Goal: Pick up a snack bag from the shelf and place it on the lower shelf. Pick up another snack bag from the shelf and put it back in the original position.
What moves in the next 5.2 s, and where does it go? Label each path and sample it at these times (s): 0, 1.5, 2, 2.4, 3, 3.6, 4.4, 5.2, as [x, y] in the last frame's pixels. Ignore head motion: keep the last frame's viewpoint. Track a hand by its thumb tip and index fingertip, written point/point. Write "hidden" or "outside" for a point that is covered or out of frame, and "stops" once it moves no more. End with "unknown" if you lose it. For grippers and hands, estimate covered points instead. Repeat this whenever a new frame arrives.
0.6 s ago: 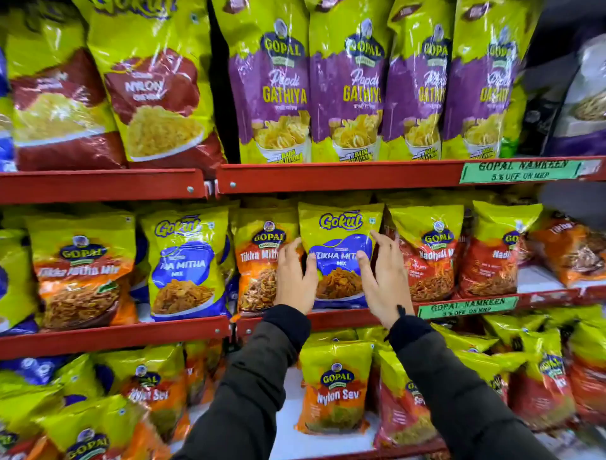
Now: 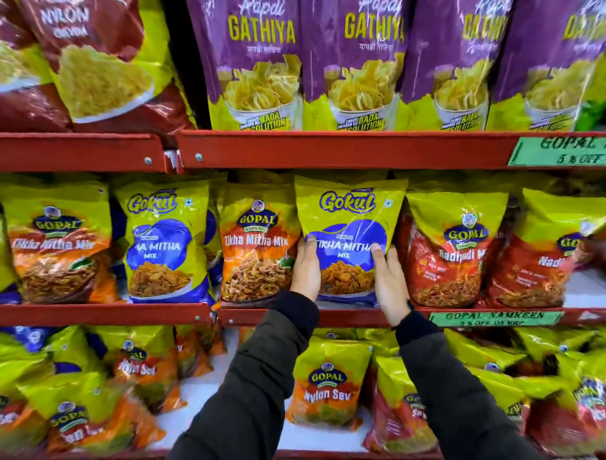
yellow and blue Gokul Tikha Mitha Mix bag: [347, 242] [240, 389] [229, 392] stops
yellow and orange Gopal Tikha Mitha Mix bag: [60, 244] [60, 244] [60, 244] [60, 244] [71, 243] [59, 270] [266, 360] [357, 243]
left hand: [315, 230]/[311, 237] [212, 381]/[216, 381] [178, 372]/[185, 355] [63, 273]/[58, 252] [18, 228]/[28, 238] outside [191, 304]/[187, 318] [304, 195]/[303, 205]
right hand: [376, 245]/[388, 240] [256, 373]/[267, 394] [224, 371]/[233, 352] [111, 279]/[124, 256] [75, 219]/[105, 226] [82, 229]/[87, 237] [321, 312]/[313, 327] [401, 201]/[407, 229]

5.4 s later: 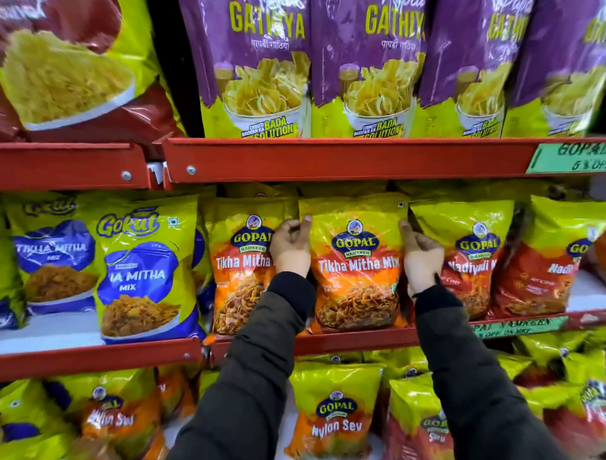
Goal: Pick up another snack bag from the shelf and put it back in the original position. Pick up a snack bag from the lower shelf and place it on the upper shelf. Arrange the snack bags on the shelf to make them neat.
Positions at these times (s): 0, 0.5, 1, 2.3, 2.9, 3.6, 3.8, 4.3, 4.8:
yellow and blue Gokul Tikha Mitha Mix bag: [222, 433] [222, 433] [236, 426] [44, 422] [20, 276] [28, 275] [33, 276] [26, 277] [21, 277]
left hand: [306, 215]/[303, 224] [272, 311]/[271, 295] [198, 408]/[200, 404] outside outside outside outside outside [91, 263]/[87, 225]
right hand: [403, 221]/[396, 239] [351, 317]/[352, 299] [256, 418]/[261, 418] [58, 459]/[59, 429] [15, 288]/[55, 268] [58, 236]/[71, 246] [58, 238]/[79, 239] [15, 257]/[43, 222] [125, 261]/[141, 224]

